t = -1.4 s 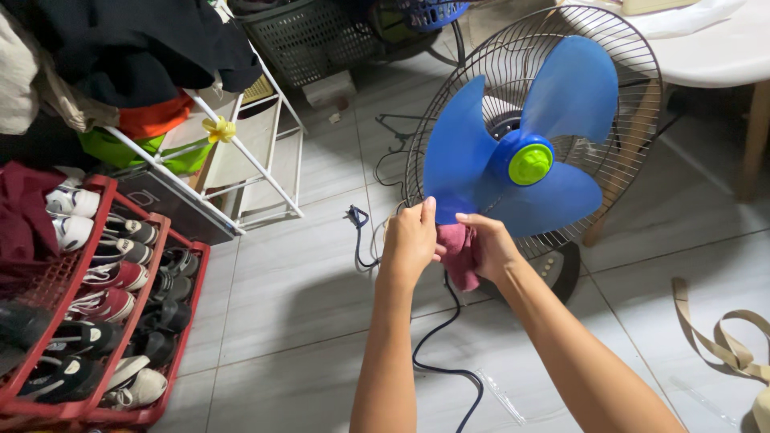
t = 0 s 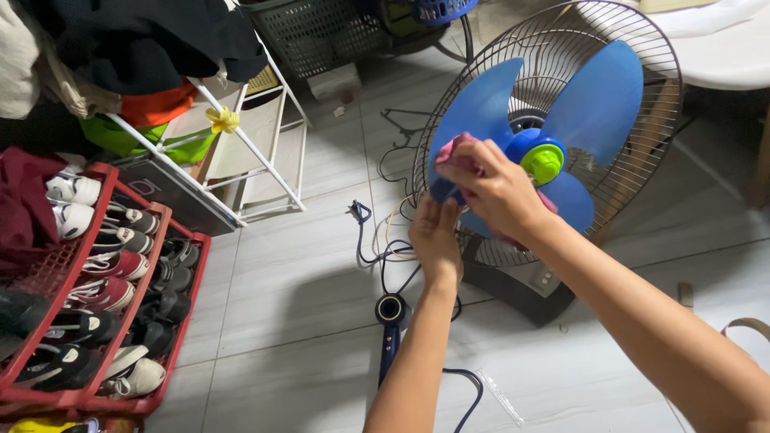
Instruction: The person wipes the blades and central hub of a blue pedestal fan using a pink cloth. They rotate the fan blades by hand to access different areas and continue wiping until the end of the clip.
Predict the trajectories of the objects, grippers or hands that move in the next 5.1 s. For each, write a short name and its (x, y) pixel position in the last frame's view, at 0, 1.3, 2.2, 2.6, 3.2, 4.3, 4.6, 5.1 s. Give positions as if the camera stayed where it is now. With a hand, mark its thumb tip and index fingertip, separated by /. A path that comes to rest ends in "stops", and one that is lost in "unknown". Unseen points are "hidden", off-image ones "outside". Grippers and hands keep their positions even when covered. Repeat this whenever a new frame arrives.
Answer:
pink cloth: (463, 156) (457, 202) (552, 237) (562, 253) (482, 185) (471, 184) (466, 206) (473, 175)
fan with blue blades and green hub: (540, 162) (534, 165) (549, 158) (540, 158) (538, 158) (532, 151) (530, 159) (524, 156)
left hand: (452, 201)/(446, 184) (444, 201)/(442, 179) (454, 180)/(448, 218) (460, 170)/(456, 163) (450, 165)/(435, 149) (438, 161)/(437, 147) stops
right hand: (463, 194)/(437, 173) (448, 156)/(435, 139) (527, 174)/(560, 144) (543, 181)/(529, 150) (482, 125)/(509, 90) (478, 136)/(452, 115) (456, 164)/(431, 143) (481, 117)/(455, 95)

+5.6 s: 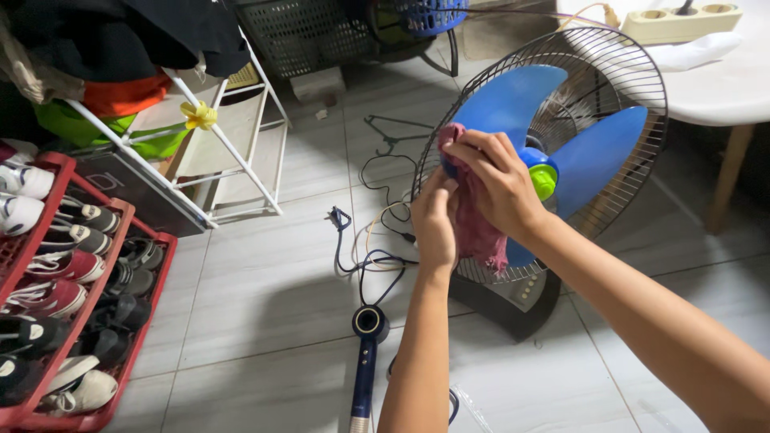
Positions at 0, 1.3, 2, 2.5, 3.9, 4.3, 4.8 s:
pink cloth: (474, 216) (543, 232) (525, 276) (510, 248) (482, 256) (480, 260) (479, 217)
left hand: (448, 181)/(455, 157) (497, 258)/(486, 254) (476, 200)/(470, 216) (457, 199)/(448, 183) (449, 202)/(444, 183) (453, 195)/(452, 184) (455, 196)/(449, 183)
right hand: (468, 175)/(452, 144) (592, 181)/(583, 161) (552, 231)/(538, 206) (464, 184)/(451, 164) (453, 200)/(431, 185) (449, 206)/(428, 191) (472, 118)/(467, 103)

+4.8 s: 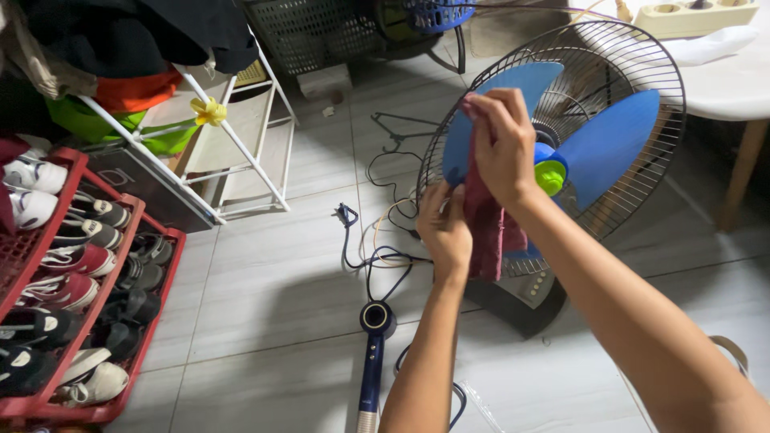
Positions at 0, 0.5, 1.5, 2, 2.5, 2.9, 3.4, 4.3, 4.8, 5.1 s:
pink cloth: (484, 210) (527, 228) (528, 255) (494, 268) (480, 250) (485, 252) (478, 244) (471, 235) (477, 221) (480, 227)
left hand: (459, 190)/(454, 177) (456, 204)/(448, 197) (476, 236)/(436, 219) (446, 226)/(444, 216) (447, 223)/(445, 215) (448, 219)/(444, 210) (445, 219)/(440, 207) (442, 213)/(441, 203) (438, 211)/(429, 190) (440, 178)/(436, 163)
right hand: (478, 112)/(472, 97) (546, 155)/(543, 143) (522, 213)/(522, 185) (487, 226)/(485, 193) (471, 177)/(467, 154) (466, 157)/(460, 138) (463, 152)/(459, 132) (468, 146)/(468, 125) (462, 130)/(467, 132) (466, 136)/(465, 137)

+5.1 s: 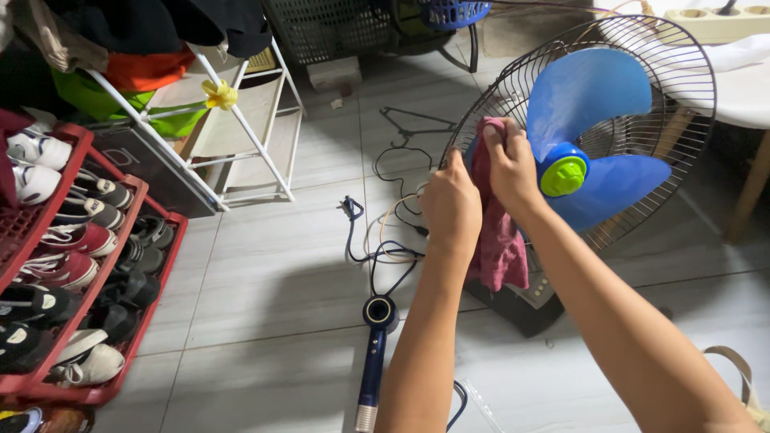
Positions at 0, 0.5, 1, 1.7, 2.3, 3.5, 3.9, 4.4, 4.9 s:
pink cloth: (497, 223) (499, 249) (503, 240) (508, 202) (519, 281) (550, 256) (499, 181) (531, 213) (529, 222)
left hand: (459, 171)/(455, 155) (460, 159)/(458, 160) (469, 160)/(464, 152) (464, 161)/(466, 155) (482, 283)/(478, 262) (509, 199)/(474, 169) (473, 182)/(457, 157) (469, 182)/(468, 179) (476, 185)/(480, 172)
right hand: (488, 128)/(486, 130) (489, 169)/(492, 154) (500, 144)/(499, 137) (538, 136)/(515, 122) (596, 242)/(581, 214) (544, 267)/(548, 239) (483, 220)/(492, 180) (517, 239)/(528, 215) (513, 242)/(522, 217)

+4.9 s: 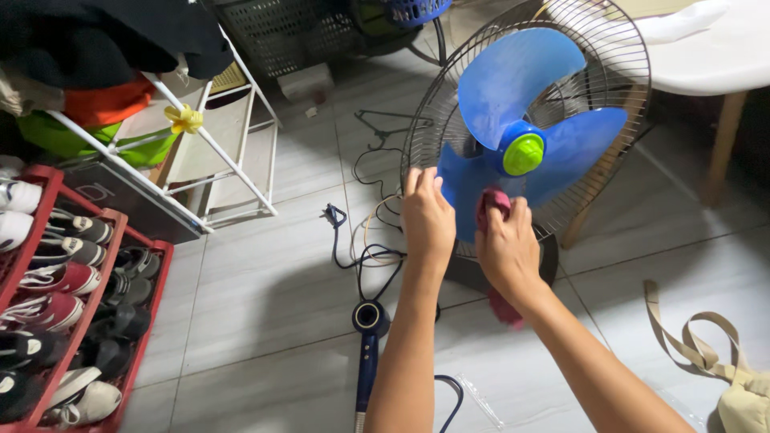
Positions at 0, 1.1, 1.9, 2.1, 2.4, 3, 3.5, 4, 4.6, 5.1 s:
pink cloth: (494, 210) (468, 176) (487, 182) (487, 181) (508, 197) (512, 196) (475, 189) (447, 182) (544, 223) (507, 126)
fan with blue blades and green hub: (522, 153) (520, 154) (515, 151) (516, 152) (515, 151) (516, 152) (511, 148) (513, 157) (515, 149) (505, 150)
left hand: (434, 180)/(437, 166) (435, 182)/(436, 171) (427, 183)/(430, 170) (428, 183)/(428, 171) (425, 185)/(427, 171) (426, 184)/(428, 171) (426, 185)/(427, 169) (426, 195)/(425, 174) (446, 194)/(426, 201) (454, 146)/(435, 125)
right hand: (481, 232)/(488, 206) (450, 203)/(458, 179) (485, 204)/(480, 183) (482, 209)/(484, 196) (502, 223)/(503, 197) (514, 215)/(509, 191) (474, 210)/(469, 188) (439, 222)/(443, 191) (546, 204)/(551, 193) (485, 166)/(504, 127)

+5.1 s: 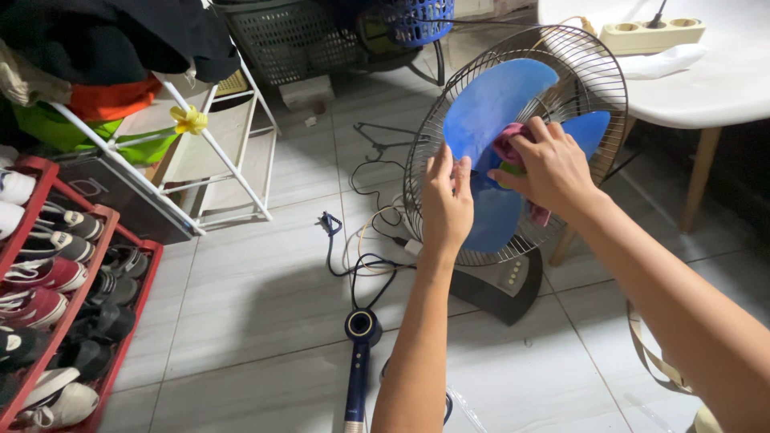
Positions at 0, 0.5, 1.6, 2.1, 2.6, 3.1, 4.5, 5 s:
pink cloth: (514, 144) (507, 171) (490, 146) (466, 148) (465, 138) (470, 109) (547, 158) (520, 225)
left hand: (466, 159)/(448, 139) (458, 163)/(451, 154) (446, 168)/(443, 161) (442, 171)/(439, 164) (443, 176)/(446, 165) (441, 171)/(441, 166) (438, 172)/(434, 170) (439, 164)/(414, 154)
right hand: (492, 179)/(510, 145) (501, 194)/(503, 185) (492, 118)/(489, 101) (467, 154)/(464, 148) (471, 151)/(457, 141) (465, 123)/(465, 110) (564, 109)/(556, 106) (550, 186)/(531, 158)

